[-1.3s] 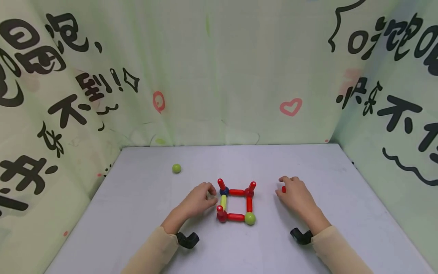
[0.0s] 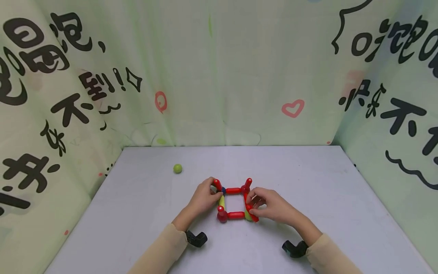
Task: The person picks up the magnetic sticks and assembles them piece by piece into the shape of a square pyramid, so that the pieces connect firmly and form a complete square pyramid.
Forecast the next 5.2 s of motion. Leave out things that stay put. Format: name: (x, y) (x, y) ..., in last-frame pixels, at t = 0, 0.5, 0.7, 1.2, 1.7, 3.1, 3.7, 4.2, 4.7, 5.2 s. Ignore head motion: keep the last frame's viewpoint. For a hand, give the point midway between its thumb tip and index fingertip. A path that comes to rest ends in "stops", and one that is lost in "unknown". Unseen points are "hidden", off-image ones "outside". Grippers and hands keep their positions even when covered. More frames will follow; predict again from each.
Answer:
red magnetic stick: (252, 212) (251, 206) (258, 218) (269, 225) (257, 205) (241, 203) stops
red magnetic stick: (221, 211) (221, 211) (221, 211) (222, 211) (222, 210) (229, 203) stops
red magnetic stick: (218, 185) (218, 184) (218, 184) (218, 184) (218, 184) (218, 184) (218, 184) (223, 186) (228, 191) (229, 192)
red magnetic stick: (248, 183) (248, 183) (248, 183) (248, 183) (248, 183) (248, 183) (249, 183) (244, 186) (241, 191) (241, 191)
left hand: (227, 189) (222, 194) (224, 202) (230, 211) (231, 212) (238, 204) (224, 185) (232, 186) (235, 191) (235, 198)
right hand: (255, 206) (255, 202) (258, 204) (273, 225) (262, 205) (246, 204) (256, 184) (248, 186) (246, 192) (248, 203)

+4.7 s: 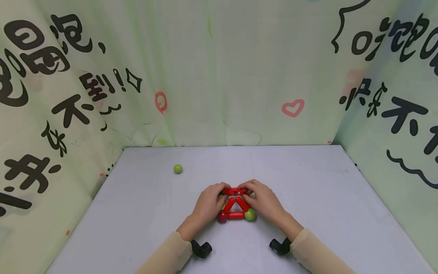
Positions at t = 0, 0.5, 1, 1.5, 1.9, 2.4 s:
green magnetic ball: (178, 169) (178, 169) (178, 169) (181, 170) (183, 172) (211, 177)
left hand: (235, 191) (235, 198) (237, 203) (197, 169) (191, 169) (220, 176)
right hand: (246, 192) (248, 203) stops

